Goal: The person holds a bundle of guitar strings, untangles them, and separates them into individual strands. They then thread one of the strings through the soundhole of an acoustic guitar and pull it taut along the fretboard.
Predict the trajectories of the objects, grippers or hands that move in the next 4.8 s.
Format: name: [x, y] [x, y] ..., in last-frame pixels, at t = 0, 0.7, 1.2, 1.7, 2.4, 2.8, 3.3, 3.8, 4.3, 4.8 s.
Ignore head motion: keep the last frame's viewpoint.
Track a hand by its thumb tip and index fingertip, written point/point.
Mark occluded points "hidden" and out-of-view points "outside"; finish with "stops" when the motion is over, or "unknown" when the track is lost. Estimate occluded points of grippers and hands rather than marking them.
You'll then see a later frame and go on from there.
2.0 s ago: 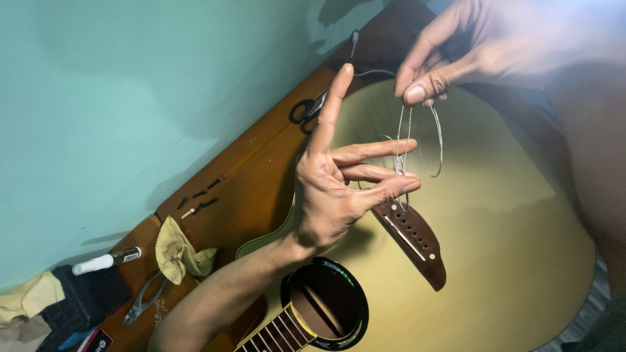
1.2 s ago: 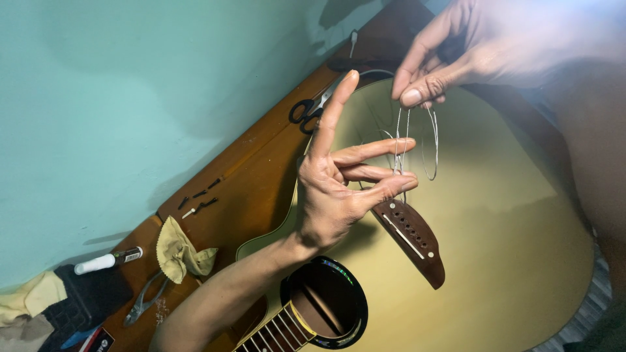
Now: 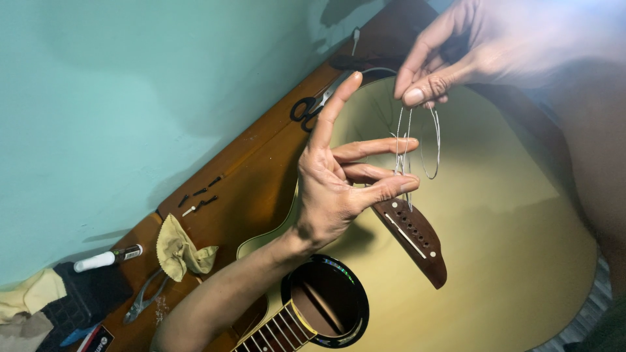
coiled silver guitar string: [429, 142] [392, 252] [330, 279] [361, 290] [403, 267] [384, 253] [386, 193] [372, 207] stops
coiled guitar string with orange tag: [399, 158] [372, 196] [329, 214] [348, 211] [330, 190] [314, 185] [301, 186] [311, 193] [317, 182] [311, 172]
thin silver guitar string: [407, 160] [379, 198] [337, 214] [361, 217] [349, 200] [337, 195] [326, 195] [340, 208] [326, 201] [333, 195]
left hand: [413, 185]/[351, 79] [387, 236]/[320, 121] [348, 236]/[276, 144] [365, 243]/[326, 161] [334, 204]/[300, 144] [321, 193]/[283, 140] [306, 197]/[268, 140] [318, 212]/[282, 143] [324, 195]/[287, 133] [315, 194]/[276, 129]
right hand: [412, 101]/[402, 101] [388, 134]/[377, 130] [365, 136]/[332, 108] [385, 181]/[352, 147] [428, 140]/[401, 85] [397, 142]/[381, 109] [369, 129]/[363, 110] [358, 141]/[349, 127] [335, 246]/[341, 191] [347, 222]/[360, 228]

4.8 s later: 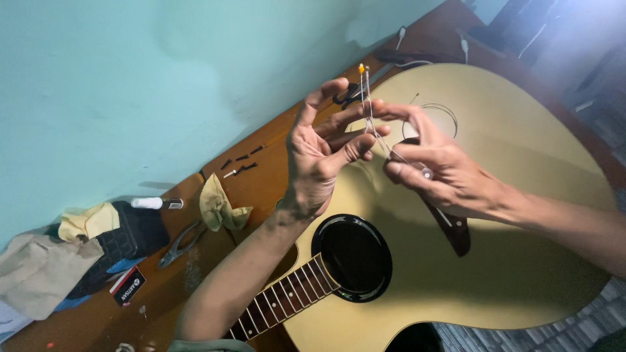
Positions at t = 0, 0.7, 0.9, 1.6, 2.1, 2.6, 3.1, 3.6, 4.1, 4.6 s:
coiled guitar string with orange tag: [368, 122] [364, 127] [371, 126] [372, 134] [381, 118] [384, 122] [375, 116] [380, 119] [397, 118] [385, 143]
thin silver guitar string: [384, 145] [421, 109] [419, 111] [424, 105] [439, 106] [430, 108] [441, 96] [405, 126] [430, 118] [423, 124]
left hand: [370, 140]/[343, 84] [360, 143]/[347, 104] [367, 144]/[356, 104] [346, 132]/[329, 83] [340, 130]/[347, 103] [357, 136]/[360, 124] [343, 129]/[344, 122] [351, 130]/[352, 129] [371, 148]/[369, 137] [370, 132]/[383, 125]
right hand: [395, 168]/[401, 182] [411, 144]/[398, 148] [402, 153]/[388, 149] [414, 130]/[391, 127] [428, 116]/[406, 121] [424, 125]/[403, 133] [446, 109]/[425, 118] [416, 150]/[414, 134] [413, 131]/[416, 102] [412, 149]/[416, 134]

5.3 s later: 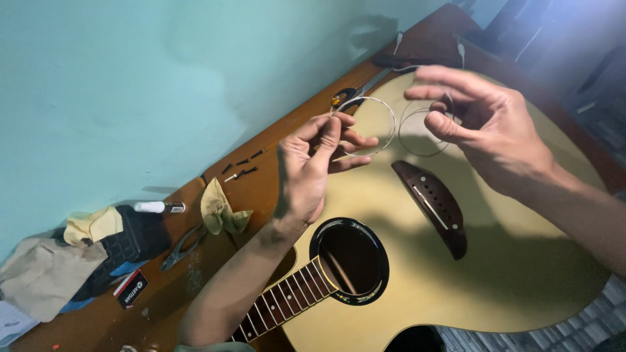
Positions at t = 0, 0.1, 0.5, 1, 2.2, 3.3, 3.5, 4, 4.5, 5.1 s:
coiled guitar string with orange tag: [365, 126] [363, 124] [368, 128] [365, 139] [373, 140] [377, 143] [377, 144] [381, 146] [373, 149] [393, 140]
thin silver guitar string: [445, 106] [440, 103] [413, 120] [428, 135] [445, 169] [452, 160] [449, 161] [425, 161] [420, 164] [511, 236]
left hand: [336, 121]/[353, 124] [332, 119]/[350, 124] [349, 126]/[361, 105] [337, 136]/[365, 117] [350, 143]/[379, 129] [357, 144]/[383, 132] [371, 147]/[388, 132] [401, 154]/[401, 148] [395, 156]/[393, 155] [400, 133]/[386, 91]
right hand: [428, 121]/[418, 75] [420, 129]/[410, 98] [402, 144]/[403, 110] [417, 118]/[400, 108] [404, 157]/[402, 167] [416, 135]/[401, 109] [416, 137]/[400, 118] [412, 147]/[389, 134] [416, 144]/[391, 127] [505, 195]/[480, 177]

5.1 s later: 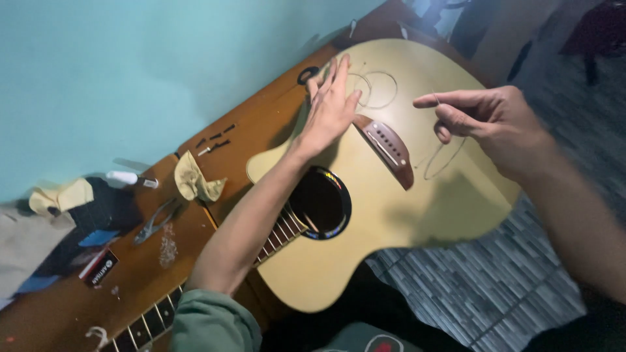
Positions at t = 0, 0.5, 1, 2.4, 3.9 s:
coiled guitar string with orange tag: [352, 91] [312, 280] stops
thin silver guitar string: [446, 150] [307, 241] [262, 324] [255, 326] [225, 344]
left hand: [359, 91]/[346, 54] [300, 249]/[284, 225] [213, 317]/[214, 301] [217, 315]/[215, 297] [198, 338]/[179, 339]
right hand: [438, 113]/[420, 104] [304, 216]/[288, 203] [252, 303]/[250, 300] [235, 304]/[226, 308] [235, 345]/outside

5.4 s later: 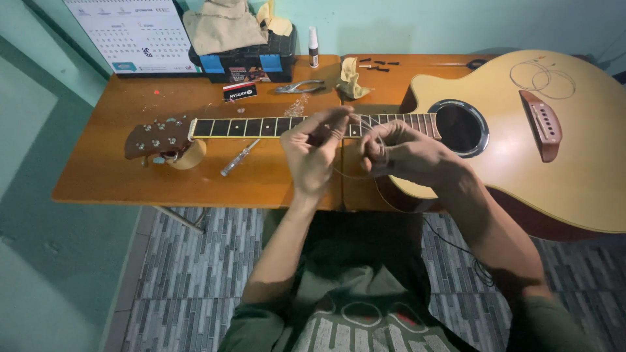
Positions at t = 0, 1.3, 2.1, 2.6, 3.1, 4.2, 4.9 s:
thin silver guitar string: [356, 148] [374, 145] [363, 130] [335, 113] [347, 140] [344, 105] [361, 129]
left hand: [351, 118]/[352, 109] [350, 122]/[364, 133] [345, 115]/[352, 130] [318, 103]/[336, 120] [331, 110]/[346, 128] [305, 102]/[319, 111] [342, 111]/[362, 111]
right hand: [364, 149]/[368, 160] [387, 121]/[379, 119] [369, 141]/[374, 109] [436, 104]/[440, 75] [413, 203]/[369, 149] [427, 116]/[424, 101] [382, 161]/[364, 102]

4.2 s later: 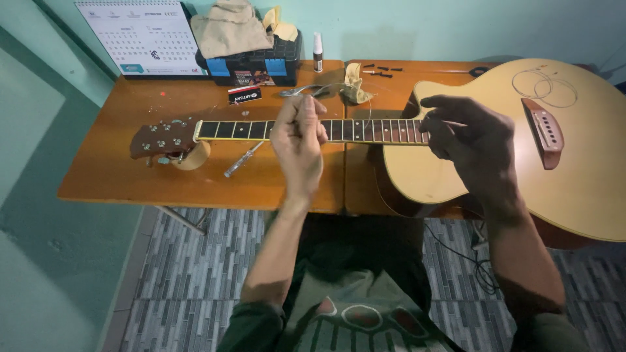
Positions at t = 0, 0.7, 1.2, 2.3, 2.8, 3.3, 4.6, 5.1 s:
thin silver guitar string: [347, 110] [364, 133] [371, 139] [383, 132] [379, 123] [384, 145] [389, 131] [386, 119]
left hand: [310, 105]/[323, 114] [346, 115]/[366, 115] [340, 109]/[360, 119] [360, 126]/[380, 131] [344, 116]/[365, 117] [353, 123]/[366, 102] [348, 119]/[371, 133] [349, 119]/[370, 129]
right hand: [429, 121]/[427, 106] [384, 165]/[368, 106] [420, 108]/[415, 137] [412, 103]/[406, 94] [399, 137]/[387, 122] [390, 162]/[376, 130] [422, 105]/[412, 102] [399, 141]/[391, 124]

